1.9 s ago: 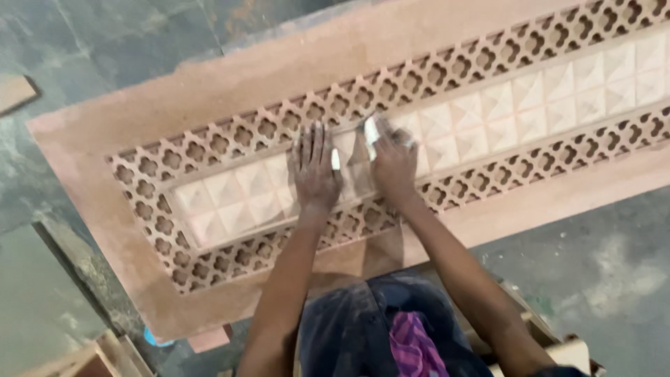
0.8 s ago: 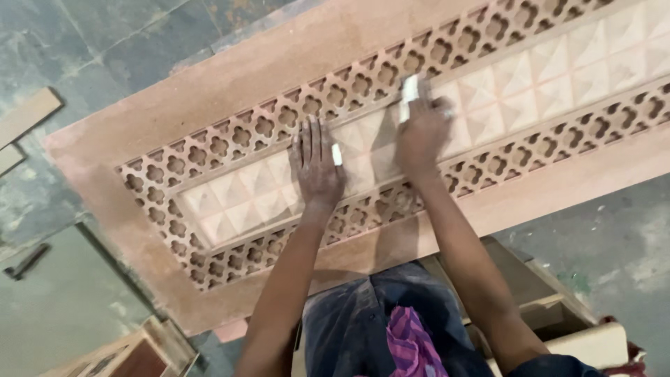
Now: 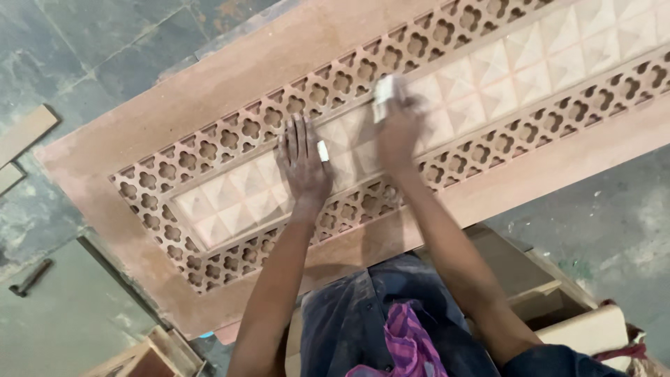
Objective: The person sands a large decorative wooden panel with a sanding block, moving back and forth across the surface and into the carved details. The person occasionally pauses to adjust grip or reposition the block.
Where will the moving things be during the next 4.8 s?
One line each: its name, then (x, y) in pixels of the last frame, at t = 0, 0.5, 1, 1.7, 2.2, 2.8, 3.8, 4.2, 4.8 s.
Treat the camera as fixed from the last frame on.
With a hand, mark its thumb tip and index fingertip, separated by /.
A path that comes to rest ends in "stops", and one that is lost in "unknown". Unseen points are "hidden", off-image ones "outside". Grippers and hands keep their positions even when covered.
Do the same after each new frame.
folded gray sandpaper: (390, 87) (415, 64) (378, 96) (411, 77) (360, 97) (397, 70) (452, 44) (419, 61) (425, 60)
left hand: (318, 152)/(305, 122) (316, 151)/(303, 121) (317, 149)/(303, 120) (313, 150)/(303, 119) (310, 154)/(308, 116) (343, 127)/(340, 95) (389, 114)/(384, 80) (385, 109)/(369, 78) (386, 112)/(373, 81)
right hand: (382, 108)/(387, 85) (400, 95)/(395, 79) (385, 106)/(390, 82) (400, 101)/(405, 96) (368, 102)/(370, 79) (398, 94)/(392, 75) (449, 73)/(465, 32) (413, 81)/(414, 61) (418, 77)/(419, 69)

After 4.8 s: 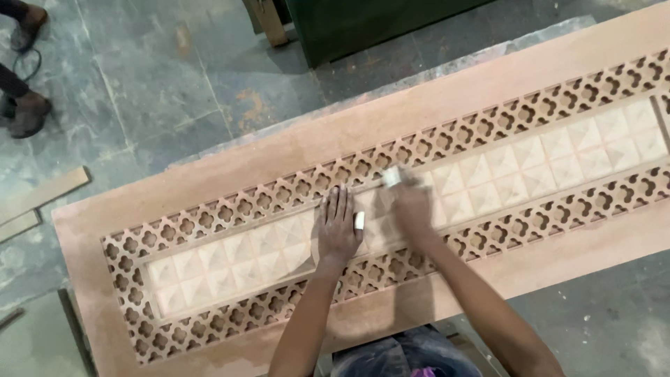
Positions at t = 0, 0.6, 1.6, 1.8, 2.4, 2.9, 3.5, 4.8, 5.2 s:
folded gray sandpaper: (395, 176) (388, 179) (403, 171) (461, 148) (410, 165) (424, 166) (410, 166) (446, 160) (455, 147)
left hand: (359, 215)/(349, 190) (361, 213)/(351, 190) (358, 213)/(349, 188) (357, 211)/(347, 188) (360, 216)/(349, 187) (357, 215)/(349, 188) (355, 212)/(344, 187) (355, 213)/(344, 187) (366, 206)/(360, 180)
right hand: (389, 188)/(390, 182) (388, 186)/(398, 179) (404, 184)/(403, 175) (435, 172)/(447, 163) (399, 184)/(400, 164) (421, 184)/(431, 167) (412, 182)/(413, 172) (425, 185)/(426, 174) (442, 162)/(444, 155)

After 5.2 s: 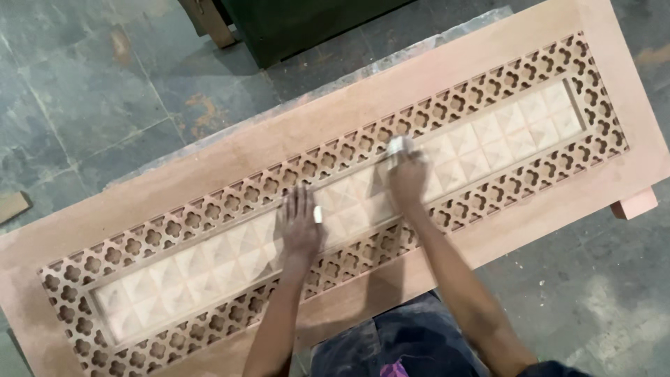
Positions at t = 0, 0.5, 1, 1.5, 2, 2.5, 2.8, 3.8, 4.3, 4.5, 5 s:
folded gray sandpaper: (400, 146) (388, 156) (393, 159) (430, 139) (483, 114) (490, 108) (504, 133) (530, 145) (499, 171) (479, 119) (451, 117)
left hand: (315, 212)/(307, 186) (362, 189)/(353, 164) (370, 191)/(367, 165) (370, 190)/(363, 167) (368, 193)/(360, 168) (363, 193)/(356, 169) (366, 189)/(358, 165) (521, 148)/(530, 138) (494, 186)/(505, 164) (447, 162)/(445, 135) (426, 145)/(414, 120)
right hand: (388, 161)/(390, 154) (403, 172)/(400, 165) (406, 171)/(399, 161) (416, 160)/(421, 152) (454, 143)/(463, 136) (499, 127)/(494, 111) (517, 128)/(504, 120) (531, 157)/(515, 149) (507, 180)/(488, 174) (485, 145)/(472, 126) (461, 135)/(458, 111)

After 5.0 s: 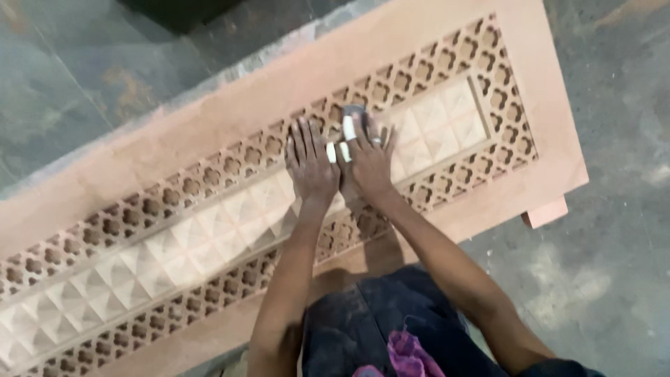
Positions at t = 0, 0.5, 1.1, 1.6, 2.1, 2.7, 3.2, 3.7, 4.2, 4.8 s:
folded gray sandpaper: (355, 117) (380, 95) (359, 112) (420, 75) (440, 77) (402, 91) (456, 55) (483, 77) hidden hidden
left hand: (327, 151)/(309, 123) (330, 150)/(311, 122) (336, 162)/(345, 127) (337, 160)/(349, 126) (337, 161)/(344, 126) (340, 163)/(349, 126) (340, 161)/(349, 128) (346, 160)/(355, 130) (385, 168)/(392, 134) (368, 162)/(377, 131)
right hand: (367, 137)/(363, 109) (369, 139)/(367, 117) (374, 129)/(366, 104) (402, 114)/(410, 92) (403, 113)/(416, 93) (405, 109)/(408, 82) (436, 93)/(433, 88) (457, 107)/(463, 96) (381, 102)/(394, 90) (415, 113)/(431, 98)

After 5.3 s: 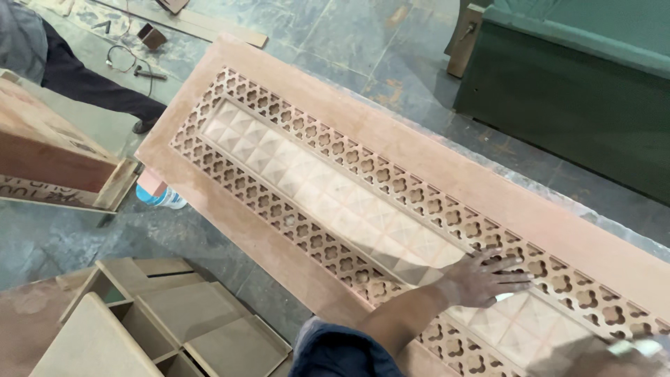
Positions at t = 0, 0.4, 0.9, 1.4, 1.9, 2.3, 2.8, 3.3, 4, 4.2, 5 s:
folded gray sandpaper: (655, 346) (636, 331) (598, 297) (528, 214) (354, 125) (283, 108) (253, 118) (260, 113) (249, 117) stops
left hand: (497, 305)/(531, 286) (497, 295)/(532, 281) (503, 281)/(536, 265) (454, 213)/(462, 188) (329, 154)/(333, 123) (273, 126)/(274, 110) (232, 130)/(228, 122) (234, 130)/(230, 122) stops
right hand: (599, 330)/(633, 338) (600, 338)/(640, 346) (559, 304)/(579, 293) (502, 231)/(514, 218) (340, 145)/(350, 137) (277, 121)/(279, 109) (257, 134)/(254, 123) (263, 127)/(259, 114) (249, 134)/(247, 121) stops

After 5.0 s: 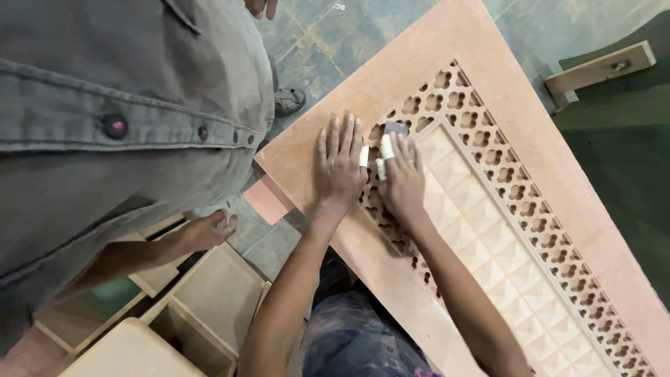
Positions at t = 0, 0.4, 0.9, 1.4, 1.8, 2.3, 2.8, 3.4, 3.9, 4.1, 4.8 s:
folded gray sandpaper: (396, 132) (395, 132) (394, 136) (398, 139) (441, 206) (551, 343) outside outside outside outside outside
left hand: (358, 152)/(356, 120) (359, 151)/(354, 119) (359, 158)/(355, 122) (365, 163)/(360, 129) (371, 176)/(364, 148) (469, 303)/(463, 281) outside outside/(531, 376) outside outside/(513, 375) outside
right hand: (383, 162)/(386, 137) (375, 164)/(383, 139) (376, 165)/(383, 143) (378, 171)/(388, 146) (425, 232)/(430, 214) (528, 363)/(544, 346) outside outside outside outside outside

